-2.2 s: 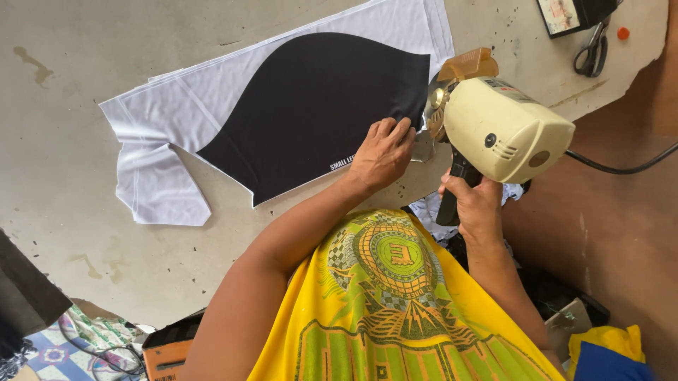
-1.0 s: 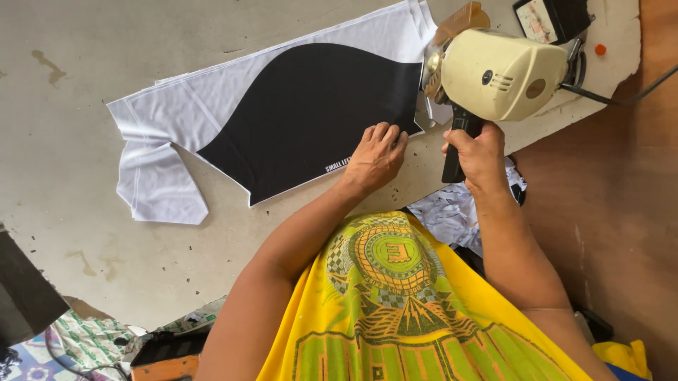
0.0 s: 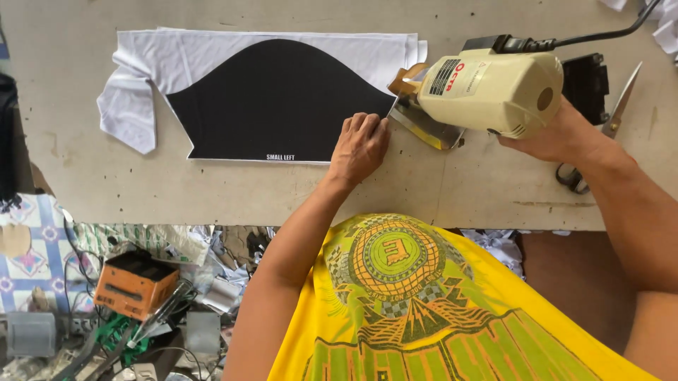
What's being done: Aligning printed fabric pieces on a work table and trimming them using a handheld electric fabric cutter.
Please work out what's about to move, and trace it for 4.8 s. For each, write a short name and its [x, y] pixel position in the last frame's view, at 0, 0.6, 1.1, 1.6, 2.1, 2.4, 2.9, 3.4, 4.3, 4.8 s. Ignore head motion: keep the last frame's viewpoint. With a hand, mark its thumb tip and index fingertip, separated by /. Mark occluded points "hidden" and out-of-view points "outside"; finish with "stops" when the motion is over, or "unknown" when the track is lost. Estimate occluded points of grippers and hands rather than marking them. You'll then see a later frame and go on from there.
cream electric fabric cutter: [482, 93] [469, 83] [461, 77] [446, 70] [431, 59] [418, 52] [403, 36] [399, 32] [370, 9] outside
left hand: [384, 130]/[383, 125] [382, 130]/[382, 131] [379, 131]/[383, 125] [378, 131]/[382, 125] [379, 136]/[384, 133] [381, 136]/[382, 137] [386, 124]/[389, 118] [396, 118]/[404, 94] stops
right hand: [499, 138]/[486, 101] [493, 128]/[478, 87] [479, 127]/[478, 84] [463, 124]/[464, 86] [442, 113]/[447, 80] [435, 103]/[444, 85] [443, 82]/[433, 78] [408, 87]/[425, 65] [394, 62]/[401, 35] [386, 39]/[372, 14]

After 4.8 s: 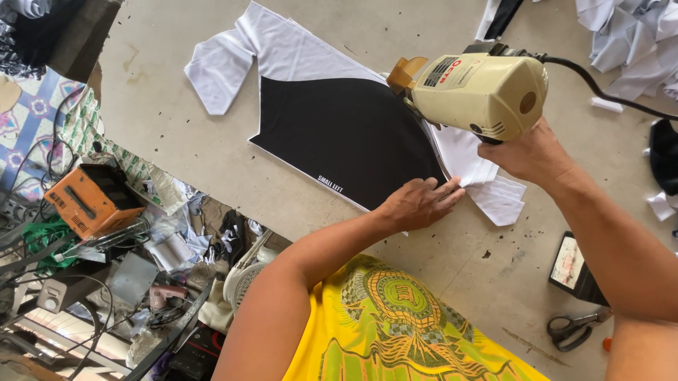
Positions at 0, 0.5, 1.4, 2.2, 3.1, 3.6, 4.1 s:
cream electric fabric cutter: [474, 94] [458, 70] [417, 40] [373, 21] [352, 20] [328, 25] [301, 24]
left hand: [451, 205]/[463, 192] [442, 202]/[464, 195] [444, 203]/[467, 199] [425, 198]/[427, 192] [276, 140]/[261, 127] stops
right hand: [485, 150]/[486, 124] [478, 124]/[481, 93] [454, 90]/[444, 42] [418, 65]/[390, 18] [393, 64]/[378, 36] [372, 73]/[356, 39] [350, 73]/[339, 52]

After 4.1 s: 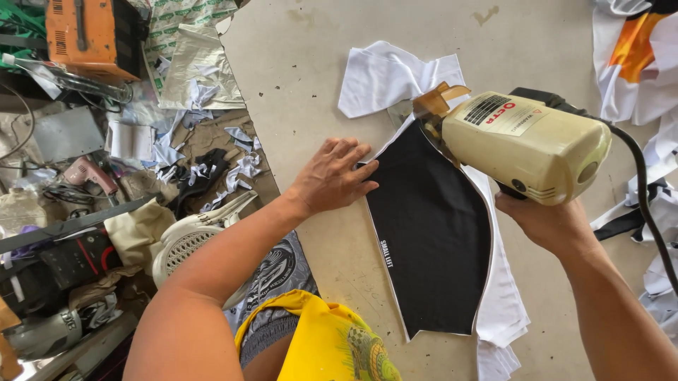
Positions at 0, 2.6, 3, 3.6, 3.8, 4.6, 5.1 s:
cream electric fabric cutter: [519, 143] [500, 111] stops
black printed sleeve piece with white backing: [432, 235] [448, 245] [442, 260] [475, 287] [479, 291] [486, 331] [472, 313]
white fabric offcut: [408, 76] outside hidden hidden hidden hidden hidden
left hand: [377, 182]/[375, 163] [384, 211]/[390, 220] [419, 274]/[429, 284] [390, 278]/[408, 287] [384, 293]/[387, 293] [500, 295]/[491, 295] [430, 294]/[426, 292]
right hand: [501, 199]/[504, 172] outside outside [383, 329]/[401, 327] [388, 323]/[391, 323] [490, 369]/[494, 369] [427, 349]/[434, 349]

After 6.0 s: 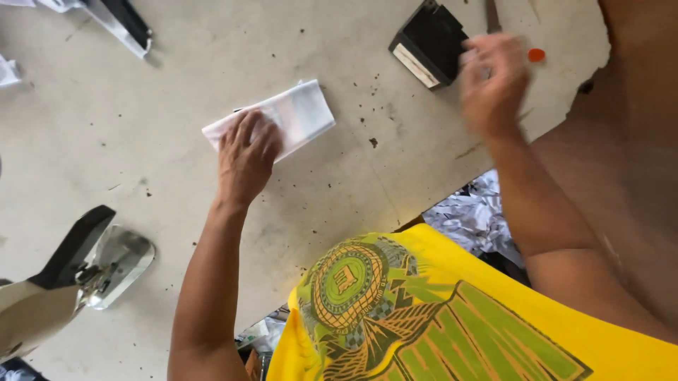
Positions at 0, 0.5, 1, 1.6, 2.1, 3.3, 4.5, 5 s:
black printed sleeve piece with white backing: [278, 122] [267, 150] [263, 153] [260, 149] [267, 145] [260, 153] [291, 202] [204, 229]
orange tailor's chalk: [536, 55] [444, 51] [353, 109] [252, 172] [292, 144] hidden hidden [367, 122]
left hand: [272, 140]/[273, 125] [252, 176]/[228, 157] [279, 180]/[249, 140] [277, 179]/[246, 140] [280, 175]/[250, 147] [275, 173]/[244, 140] [303, 206]/[316, 185] [187, 230]/[223, 222]
right hand: [477, 53]/[467, 47] [459, 50]/[446, 57] [257, 156]/[259, 159] [250, 180]/[248, 177] [288, 152]/[297, 152] [297, 144]/[277, 131] [295, 170]/[291, 171] unknown

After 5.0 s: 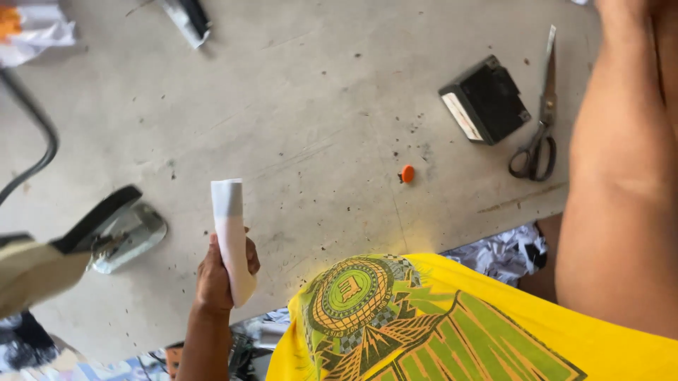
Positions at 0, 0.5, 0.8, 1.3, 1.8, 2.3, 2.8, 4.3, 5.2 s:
black printed sleeve piece with white backing: [232, 238] [229, 281] [228, 240] [219, 191] [215, 165] [275, 155] [258, 169] [223, 156] [267, 162]
tied bundle of white printed fabric pieces: hidden hidden [188, 175] [221, 207] [177, 165] [219, 165] [292, 194] [260, 149] [267, 144]
left hand: [217, 237]/[250, 235] [206, 291]/[248, 278] [209, 255]/[249, 237] [203, 196]/[239, 185] [182, 161]/[221, 133] [270, 164]/[254, 160] [260, 205]/[240, 172] [232, 177]/[229, 165] [269, 163]/[257, 150]

